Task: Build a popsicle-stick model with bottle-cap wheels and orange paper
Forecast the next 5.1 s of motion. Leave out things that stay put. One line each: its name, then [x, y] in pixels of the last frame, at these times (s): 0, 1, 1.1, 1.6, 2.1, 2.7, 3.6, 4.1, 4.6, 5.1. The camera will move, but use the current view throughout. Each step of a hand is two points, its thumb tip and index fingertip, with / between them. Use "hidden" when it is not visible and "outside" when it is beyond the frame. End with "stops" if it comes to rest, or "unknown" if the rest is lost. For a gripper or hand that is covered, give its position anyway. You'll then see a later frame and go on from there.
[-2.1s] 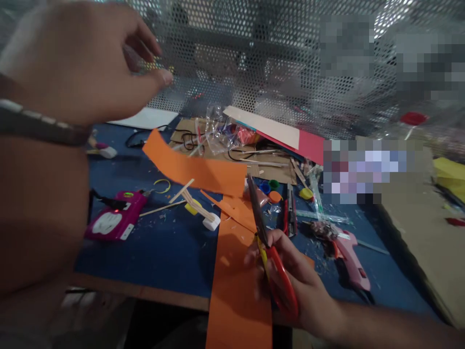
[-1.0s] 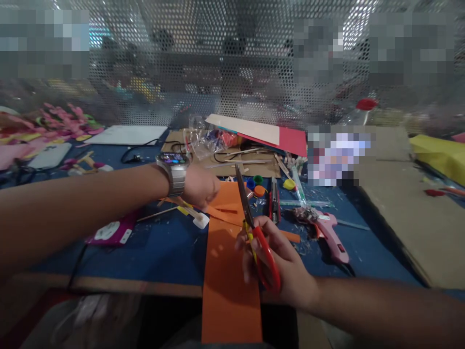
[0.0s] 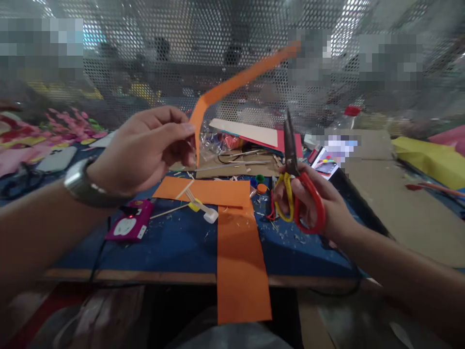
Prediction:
red and yellow scissors: [294, 176] [252, 210] [251, 210] [245, 216] stops
narrow orange paper strip: [234, 82] [252, 231] [252, 231] [251, 231] [253, 221] [262, 216] [309, 252] [299, 259] [250, 263] [250, 263]
stick model with white and yellow cap wheels: [198, 203] [198, 203] [198, 203] [198, 203] [198, 203] [198, 203] [224, 204] [230, 216] [221, 226] [223, 230]
left hand: [199, 129]/[189, 137] [238, 292]/[225, 294] [237, 287]/[222, 287] [236, 278]/[222, 277] [236, 308]/[229, 310] unknown
right hand: [288, 182]/[281, 174] [253, 223]/[249, 207] [252, 221]/[247, 207] [248, 201]/[243, 209] [238, 187]/[246, 190] [241, 194]/[250, 200] [250, 194]/[245, 185] [243, 208]/[241, 201] [234, 220]/[228, 211] [235, 228]/[229, 212]

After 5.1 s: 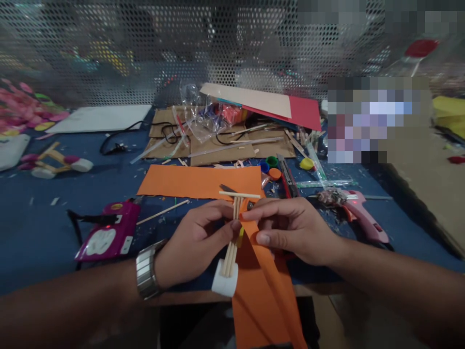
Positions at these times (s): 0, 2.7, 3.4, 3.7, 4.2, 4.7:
narrow orange paper strip: [272, 276] [236, 277] [254, 272] [250, 269] [242, 272] [246, 280]
stick model with white and yellow cap wheels: [233, 240] [218, 235] [227, 228] [229, 229] [232, 239] [233, 240]
left hand: [243, 221]/[242, 232] [234, 204]/[229, 224] [236, 207]/[238, 218] [236, 209]/[240, 216] [238, 215]/[240, 220] [234, 212]/[237, 223]
right hand: [253, 243]/[243, 219] [241, 217]/[244, 209] [248, 224]/[249, 219] [257, 239]/[255, 230] [246, 230]/[240, 227] [243, 227]/[233, 221]

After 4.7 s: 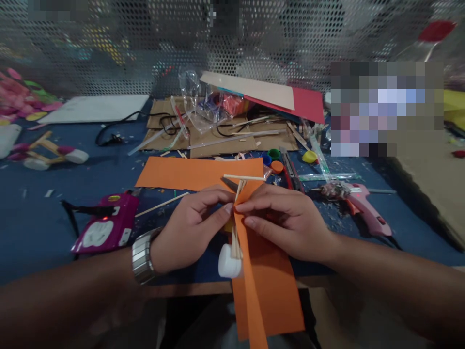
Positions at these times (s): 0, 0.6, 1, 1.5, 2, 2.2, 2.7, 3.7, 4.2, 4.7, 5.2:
narrow orange paper strip: [249, 271] [257, 273] [262, 273] [295, 267] [306, 269] [306, 269] [307, 269] [313, 271] [313, 273] [312, 269] [311, 260]
stick model with white and yellow cap wheels: [235, 231] [240, 231] [242, 232] [252, 226] [253, 229] [253, 229] [254, 229] [254, 232] [253, 232] [250, 227] [249, 225]
left hand: [236, 203]/[239, 214] [237, 203]/[240, 216] [240, 206]/[242, 219] [247, 214]/[247, 213] [246, 215]/[246, 217] [247, 216]/[247, 217] [249, 218]/[247, 224] [254, 222]/[246, 225] [248, 217]/[249, 219] [246, 213]/[245, 210] [246, 214]/[242, 204]
right hand: [245, 218]/[235, 212] [250, 215]/[237, 210] [247, 214]/[240, 212] [245, 215]/[250, 215] [245, 215]/[252, 215] [246, 215]/[252, 215] [245, 215]/[254, 214] [244, 220]/[255, 206] [243, 224]/[255, 208] [251, 222]/[252, 202] [251, 220]/[253, 201]

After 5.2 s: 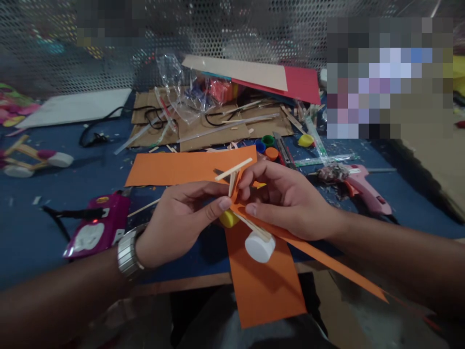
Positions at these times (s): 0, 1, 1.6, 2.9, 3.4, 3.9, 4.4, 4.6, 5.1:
narrow orange paper strip: [305, 248] [321, 241] [232, 193] [200, 195] [213, 202] [209, 200] [302, 201] stops
stick model with white and yellow cap wheels: [241, 216] [240, 205] [230, 198] [206, 202] [208, 205] [206, 204] stops
left hand: [238, 205]/[234, 196] [236, 197]/[232, 188] [228, 195]/[232, 190] [200, 205]/[210, 192] [203, 208]/[207, 193] [203, 204]/[206, 198] [203, 202]/[212, 195] stops
right hand: [243, 212]/[244, 191] [247, 197]/[245, 198] [246, 213]/[240, 207] [222, 208]/[220, 207] [224, 206]/[222, 206] [222, 206]/[222, 209] [221, 210]/[214, 211] [220, 211]/[214, 212] [220, 214]/[211, 213]

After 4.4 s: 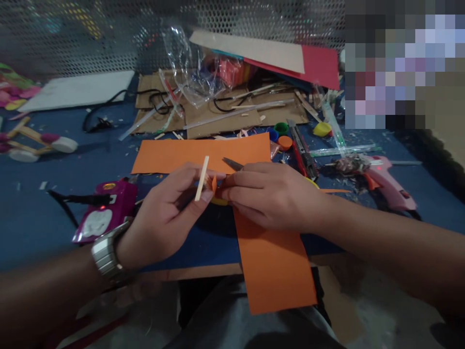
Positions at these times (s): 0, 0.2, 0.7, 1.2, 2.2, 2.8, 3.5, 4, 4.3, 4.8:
left hand: [213, 190]/[223, 182] [211, 190]/[223, 181] [213, 193]/[222, 180] [209, 191]/[216, 180] [209, 190]/[215, 181] [209, 190]/[218, 178] [203, 191]/[210, 161] [201, 190]/[221, 165] [206, 185]/[202, 161] [208, 185]/[197, 180]
right hand: [232, 199]/[224, 200] [231, 200]/[224, 201] [232, 203]/[221, 201] [232, 205]/[231, 204] [234, 205]/[209, 182] [235, 204]/[206, 185] [238, 204]/[207, 188] stops

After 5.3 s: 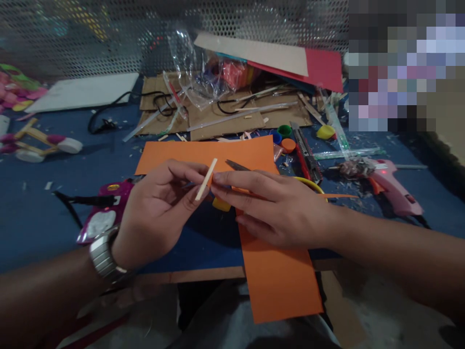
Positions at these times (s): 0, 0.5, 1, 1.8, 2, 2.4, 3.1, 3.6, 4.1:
narrow orange paper strip: [329, 196] [319, 189] [319, 189] [318, 190] [311, 181] [310, 180] [310, 175] stops
left hand: [212, 188]/[205, 187] [213, 188]/[207, 184] [223, 196]/[206, 186] [211, 191]/[210, 186] [211, 192]/[206, 184] [211, 193]/[214, 175] [204, 187]/[215, 172] [200, 187]/[214, 169] [198, 191]/[216, 179]
right hand: [241, 210]/[212, 191] [242, 209]/[211, 193] [241, 210]/[213, 194] [243, 206]/[213, 191] [242, 209]/[213, 194] [242, 210]/[213, 193] [242, 208]/[215, 197] [242, 208]/[217, 199] [242, 209]/[215, 201]

